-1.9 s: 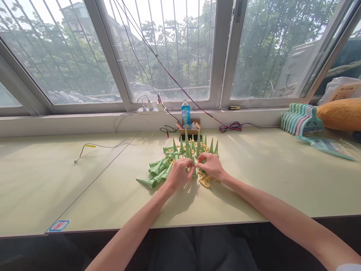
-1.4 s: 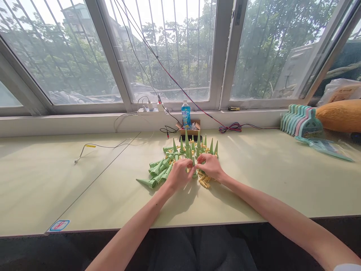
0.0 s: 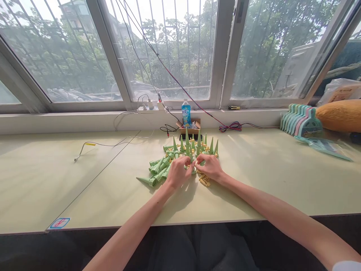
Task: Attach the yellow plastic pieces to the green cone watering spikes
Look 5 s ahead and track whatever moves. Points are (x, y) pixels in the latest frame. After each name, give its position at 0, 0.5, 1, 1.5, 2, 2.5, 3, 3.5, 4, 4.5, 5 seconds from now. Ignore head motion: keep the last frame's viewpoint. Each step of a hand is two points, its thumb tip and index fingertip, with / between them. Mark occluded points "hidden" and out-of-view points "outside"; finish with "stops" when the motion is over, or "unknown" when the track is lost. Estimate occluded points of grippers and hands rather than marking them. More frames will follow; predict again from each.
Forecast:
small yellow plastic valve piece: (196, 165) (195, 161) (195, 161) (195, 158) (200, 156) (199, 159) (198, 159) (198, 160) (198, 159) (198, 160) (196, 162)

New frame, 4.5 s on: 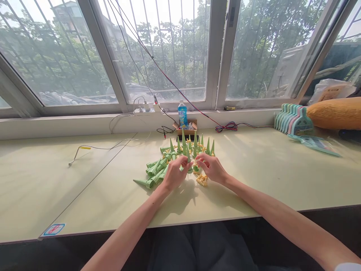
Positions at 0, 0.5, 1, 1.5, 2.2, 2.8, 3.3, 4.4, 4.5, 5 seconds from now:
green cone watering spike: (189, 161) (189, 159) (189, 161) (190, 160) (193, 163) (194, 164) (195, 156) (194, 158) (194, 158) (194, 163)
left hand: (192, 163)/(188, 166) (190, 161)/(189, 164) (190, 162)/(189, 164) (191, 162)/(191, 163) (192, 162)/(191, 154) (194, 164)/(192, 156) (183, 158)/(187, 165) (194, 164)/(198, 161) (194, 164)/(197, 160) (191, 161)/(189, 170)
right hand: (197, 161)/(195, 161) (194, 164)/(193, 160) (194, 164)/(195, 166) (197, 161)/(201, 171) (199, 158)/(199, 162) (201, 157)/(205, 168) (202, 156)/(202, 162) (200, 158)/(206, 169) (200, 158)/(205, 169) (200, 157)/(200, 164)

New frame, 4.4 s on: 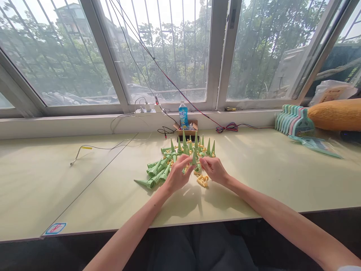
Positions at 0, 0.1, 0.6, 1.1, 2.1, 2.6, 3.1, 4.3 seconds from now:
left hand: (194, 165)/(199, 162) (194, 165)/(198, 160) (192, 162)/(189, 171) (196, 166)/(194, 165) (189, 160)/(185, 172) (195, 166)/(194, 167) (195, 167)/(199, 161) (195, 166)/(194, 163)
right hand: (201, 159)/(206, 170) (200, 158)/(206, 170) (200, 158)/(201, 164) (201, 158)/(206, 169) (199, 160)/(199, 165) (201, 158)/(205, 169) (200, 156)/(206, 166) (201, 157)/(205, 169)

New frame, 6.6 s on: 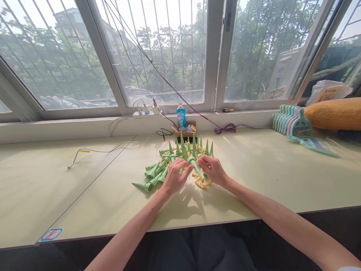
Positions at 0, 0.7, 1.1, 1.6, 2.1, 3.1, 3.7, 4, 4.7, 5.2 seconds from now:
left hand: (194, 166)/(191, 171) (196, 169)/(193, 163) (192, 165)/(190, 156) (190, 163)/(186, 176) (196, 171)/(195, 166) (190, 164)/(188, 161) (192, 164)/(190, 169) (195, 168)/(192, 165) (186, 160)/(191, 171) (190, 164)/(192, 171)

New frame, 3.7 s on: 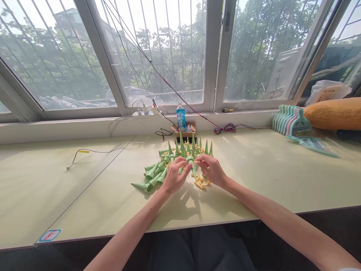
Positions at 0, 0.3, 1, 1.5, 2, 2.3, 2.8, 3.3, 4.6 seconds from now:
left hand: (191, 164)/(190, 170) (195, 169)/(192, 165) (185, 161)/(190, 171) (189, 164)/(192, 171) (193, 169)/(194, 160) (193, 169)/(195, 161) (188, 162)/(188, 168) (196, 170)/(192, 170) (186, 161)/(180, 176)
right hand: (197, 161)/(196, 165) (198, 161)/(199, 168) (198, 160)/(196, 165) (198, 162)/(197, 168) (198, 161)/(203, 169) (198, 161)/(203, 170) (199, 159)/(199, 165) (198, 161)/(202, 170) (196, 164)/(194, 168)

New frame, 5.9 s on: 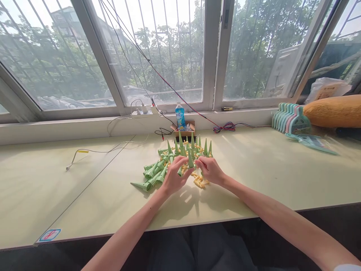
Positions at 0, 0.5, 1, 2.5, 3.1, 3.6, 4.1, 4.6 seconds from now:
left hand: (193, 169)/(192, 163) (188, 163)/(187, 162) (192, 164)/(188, 174) (187, 163)/(186, 176) (193, 170)/(195, 160) (187, 162)/(189, 165) (193, 167)/(191, 171) (194, 168)/(193, 162)
right hand: (196, 160)/(202, 170) (198, 157)/(200, 166) (197, 161)/(198, 167) (197, 161)/(195, 166) (198, 160)/(205, 169) (198, 158)/(198, 164) (197, 159)/(199, 167) (198, 158)/(202, 169)

